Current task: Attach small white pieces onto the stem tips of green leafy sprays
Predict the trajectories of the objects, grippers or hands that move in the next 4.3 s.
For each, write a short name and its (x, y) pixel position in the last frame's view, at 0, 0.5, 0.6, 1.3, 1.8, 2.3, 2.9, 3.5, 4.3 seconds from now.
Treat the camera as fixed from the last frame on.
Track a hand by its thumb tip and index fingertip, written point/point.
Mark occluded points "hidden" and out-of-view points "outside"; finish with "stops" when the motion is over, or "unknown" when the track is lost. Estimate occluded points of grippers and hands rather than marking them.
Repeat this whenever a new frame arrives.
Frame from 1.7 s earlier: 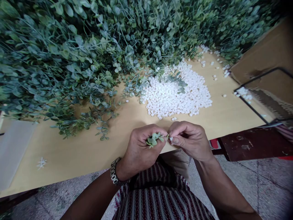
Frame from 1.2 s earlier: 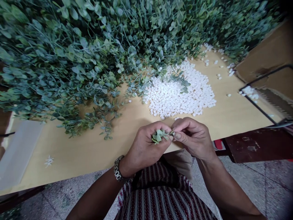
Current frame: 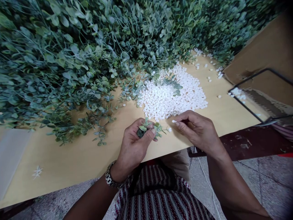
green leafy sprig: (152, 128) (156, 131) (156, 131) (159, 133) (159, 134) (158, 134) (159, 134) (159, 134) (159, 139)
small white bud: (170, 130) (171, 135) (171, 136) hidden hidden hidden hidden hidden (167, 148)
small white bud: (174, 122) (175, 122) (176, 122) (170, 131) (168, 131) (168, 133) (169, 131) (167, 131) (165, 132)
left hand: (158, 130)/(153, 130) (160, 133)/(160, 131) (161, 134)/(161, 129) (164, 133)/(165, 138) (163, 134)/(162, 140) (163, 134)/(162, 140) (163, 134)/(163, 141) (161, 135)/(161, 142) (159, 136)/(162, 142)
right hand: (177, 124)/(175, 123) (176, 125)/(173, 119) (177, 125)/(176, 122) (171, 130)/(170, 130) (169, 133)/(171, 131) (168, 135)/(170, 132) (169, 134)/(173, 132) (168, 135)/(172, 135) (166, 138)/(167, 138)

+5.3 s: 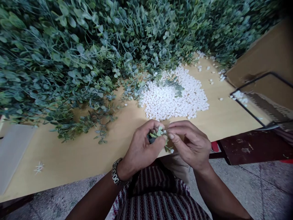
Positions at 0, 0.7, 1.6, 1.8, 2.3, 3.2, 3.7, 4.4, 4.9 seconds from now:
green leafy sprig: (160, 136) (160, 137) (164, 151) (164, 151) (163, 151) (166, 151) (167, 150) (168, 152) (166, 154)
small white bud: (172, 151) (173, 153) (166, 168) (164, 170) (164, 169) (165, 169) (169, 168) (170, 171) (166, 170)
small white bud: (165, 131) hidden (170, 149) (170, 150) (169, 150) (171, 149) (172, 148) (173, 149) (172, 151)
left hand: (162, 135)/(162, 135) (160, 132)/(162, 130) (165, 140)/(170, 147) (165, 140)/(170, 149) (165, 140)/(170, 149) (166, 140)/(171, 148) (167, 139)/(172, 146) (167, 140)/(171, 148) (172, 137)/(167, 150)
right hand: (170, 136)/(168, 134) (174, 124)/(169, 125) (174, 134)/(172, 136) (173, 136)/(172, 137) (171, 137)/(170, 138) (173, 139)/(173, 141) stops

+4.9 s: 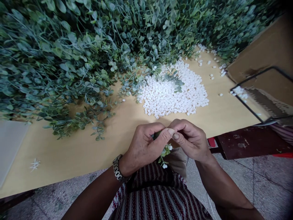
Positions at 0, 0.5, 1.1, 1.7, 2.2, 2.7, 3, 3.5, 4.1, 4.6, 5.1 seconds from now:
green leafy sprig: hidden hidden hidden hidden hidden (118, 89) (107, 95) (129, 121) (142, 127) (155, 134) (143, 132)
left hand: (171, 133)/(165, 146) (164, 137)/(168, 145) stops
right hand: (172, 135)/(172, 136) (172, 135)/(171, 136) (170, 136)/(171, 138) (169, 139)/(171, 137) (184, 132)/(182, 136) (147, 120)/(143, 119) (114, 104)/(115, 106) (146, 123)/(146, 125) (156, 132)/(155, 133) (166, 134)/(161, 128) (169, 113)/(166, 116)

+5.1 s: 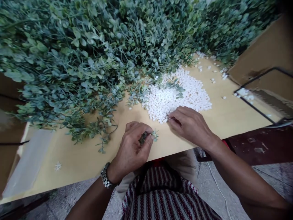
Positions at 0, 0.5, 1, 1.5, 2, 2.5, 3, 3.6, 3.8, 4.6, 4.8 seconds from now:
green leafy sprig: (148, 136) (148, 136) (153, 137) (154, 139) (153, 140) (153, 140) (155, 139) (156, 138) (156, 138) (153, 138) (154, 138)
small white bud: hidden (161, 131) (161, 134) (163, 136) (161, 138) (161, 140) (161, 139) (162, 139) (163, 138) (159, 139) (160, 138)
left hand: (150, 135)/(153, 136) (150, 135)/(156, 136) (154, 137)/(158, 142) (155, 138)/(156, 147) (155, 138)/(157, 148) (155, 139)/(156, 148) (156, 138)/(158, 147) (157, 137)/(159, 147) (158, 138)/(161, 146) (155, 138)/(157, 148) (156, 138)/(158, 148)
right hand: (172, 118)/(170, 121) (162, 131)/(161, 131) (161, 134)/(161, 133) (163, 136)/(162, 135) (162, 137)/(161, 137) (161, 139)/(161, 140) (160, 137)/(162, 140) (161, 137)/(162, 138) (162, 137)/(163, 137) (160, 136)/(161, 138) (160, 136)/(162, 137)

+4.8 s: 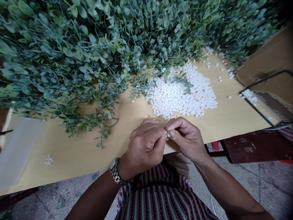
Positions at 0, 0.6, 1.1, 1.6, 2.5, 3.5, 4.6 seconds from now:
green leafy sprig: (165, 134) (161, 155) (158, 142) (153, 149) (152, 148) (159, 147) (161, 143)
small white bud: (168, 134) (155, 146) (149, 138) (145, 134) hidden hidden hidden
small white bud: hidden hidden hidden hidden (178, 132) (177, 135) (172, 132)
left hand: (165, 135)/(167, 145) (157, 146)/(164, 147) (161, 139)/(162, 127) (163, 133)/(164, 133) (163, 135)/(169, 139) (169, 138)/(173, 145) (167, 133)/(170, 139)
right hand: (168, 133)/(170, 134) (182, 125)/(176, 120) (165, 133)/(162, 131) (172, 136)/(170, 132) (180, 130)/(179, 131) (176, 133)/(175, 134) (177, 131)/(175, 129)

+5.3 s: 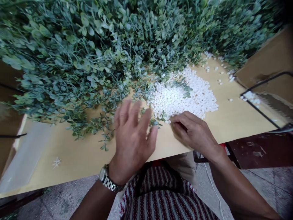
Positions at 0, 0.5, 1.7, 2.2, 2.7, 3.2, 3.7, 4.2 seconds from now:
green leafy sprig: (153, 120) hidden (155, 132) (156, 132) (157, 134) stops
left hand: (153, 125)/(150, 108) (159, 122)/(159, 124) (163, 134)/(166, 139) (163, 133)/(166, 140) (164, 133)/(167, 142) (163, 133)/(164, 145) (164, 134)/(168, 145) (163, 134)/(164, 145)
right hand: (176, 123)/(172, 123) (180, 124)/(175, 125) (170, 129)/(169, 130) (169, 130)/(168, 131) (170, 131)/(170, 131) (169, 132)/(168, 132) (168, 134)/(168, 134) (167, 135)/(167, 134)

